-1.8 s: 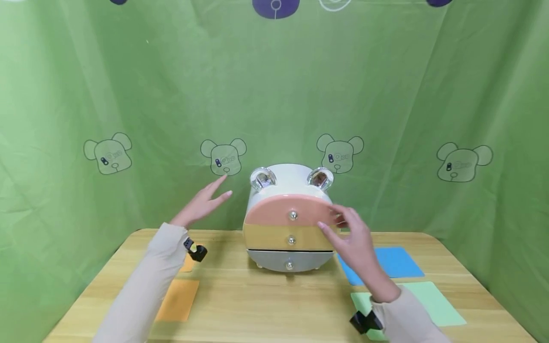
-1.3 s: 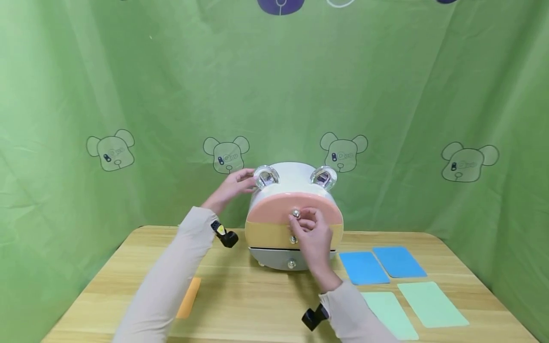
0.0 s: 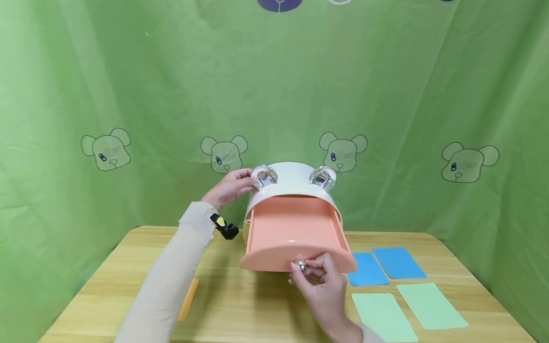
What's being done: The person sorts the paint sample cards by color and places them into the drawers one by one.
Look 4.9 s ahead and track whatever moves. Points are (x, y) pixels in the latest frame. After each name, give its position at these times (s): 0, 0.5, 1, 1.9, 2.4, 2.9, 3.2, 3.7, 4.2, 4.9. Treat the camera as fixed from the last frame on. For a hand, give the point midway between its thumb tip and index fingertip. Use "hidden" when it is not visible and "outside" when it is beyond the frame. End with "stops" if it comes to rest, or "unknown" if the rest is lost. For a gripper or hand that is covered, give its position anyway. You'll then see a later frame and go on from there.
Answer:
right hand: (310, 265) (354, 282) (414, 252) (416, 261) (423, 264) (425, 265) (423, 265) (431, 267) stops

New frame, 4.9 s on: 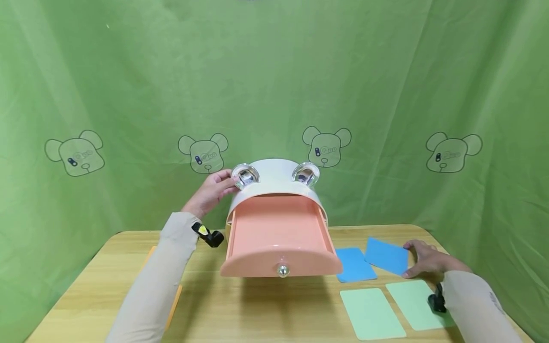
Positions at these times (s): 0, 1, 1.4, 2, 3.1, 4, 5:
blue paint sample card: (387, 256) (388, 247) (356, 238) (292, 220) (275, 235) stops
right hand: (415, 259) (420, 242) unknown

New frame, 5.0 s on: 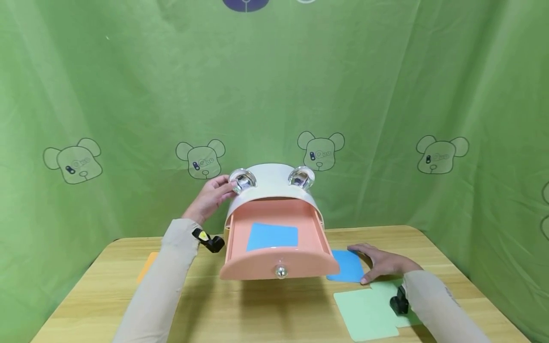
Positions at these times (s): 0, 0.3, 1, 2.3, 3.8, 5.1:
pink drawer: (280, 253) (280, 253) (280, 253) (280, 253) (275, 224) (274, 214)
blue paint sample card: (345, 266) (346, 266) (344, 266) (323, 216) hidden hidden
right hand: (367, 262) (367, 261) (367, 263) (352, 216) (287, 232) (285, 243)

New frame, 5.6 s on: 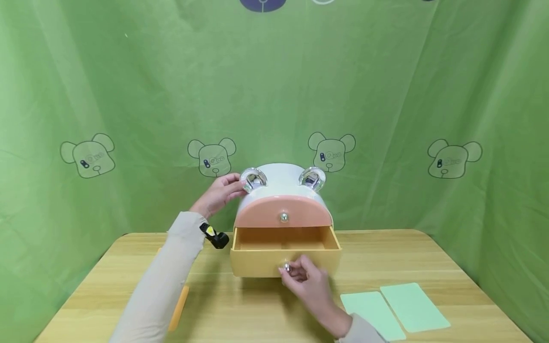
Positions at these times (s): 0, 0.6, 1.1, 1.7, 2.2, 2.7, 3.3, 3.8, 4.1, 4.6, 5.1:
yellow drawer: (286, 255) (287, 268) (289, 274) stops
green paint sample card: (414, 307) (414, 307) (414, 307) (414, 307) (414, 307) (416, 307) (422, 309) (424, 307) (419, 303) (370, 243) (312, 250)
right hand: (299, 270) (300, 290) (305, 300) (409, 303) (438, 294) (441, 301) (444, 303) (444, 294) (442, 279) (396, 227) (339, 226)

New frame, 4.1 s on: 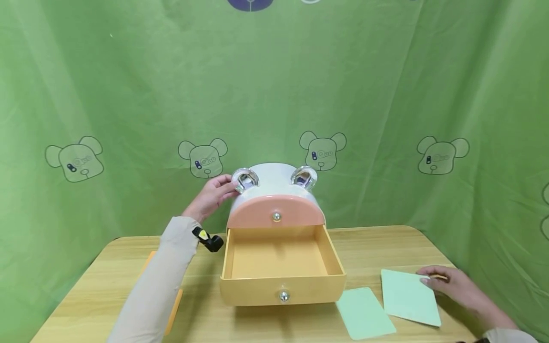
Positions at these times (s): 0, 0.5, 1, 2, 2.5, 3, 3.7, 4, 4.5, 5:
green paint sample card: (410, 297) (361, 240) (304, 250) (284, 265) stops
green paint sample card: (365, 313) (365, 313) (365, 313) (365, 313) (361, 311) (361, 310) (364, 300) (378, 272) (348, 230) (298, 254)
right hand: (432, 274) (386, 224) (331, 224) (381, 290) (383, 294) (383, 298) (387, 282) (406, 256) (375, 213) (325, 228)

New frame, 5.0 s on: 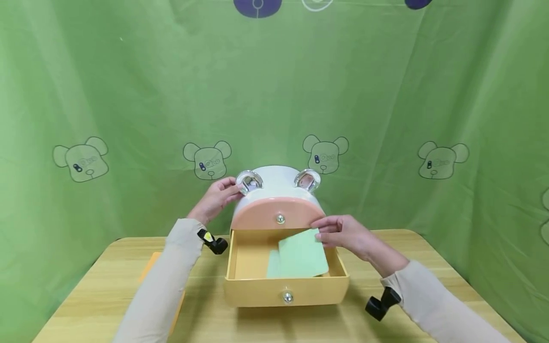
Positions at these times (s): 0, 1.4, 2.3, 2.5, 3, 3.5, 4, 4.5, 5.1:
yellow drawer: (286, 278) (281, 254) (279, 241) stops
gray drawer: hidden hidden (280, 264) (280, 264) (280, 264) (279, 263) (281, 267) (284, 286) (287, 292)
left hand: (257, 186) (256, 184) (239, 195) (250, 219) (288, 264) (294, 263) (296, 270) (298, 302) (297, 320)
right hand: (328, 230) (294, 264) (334, 209) (338, 189) (325, 185) stops

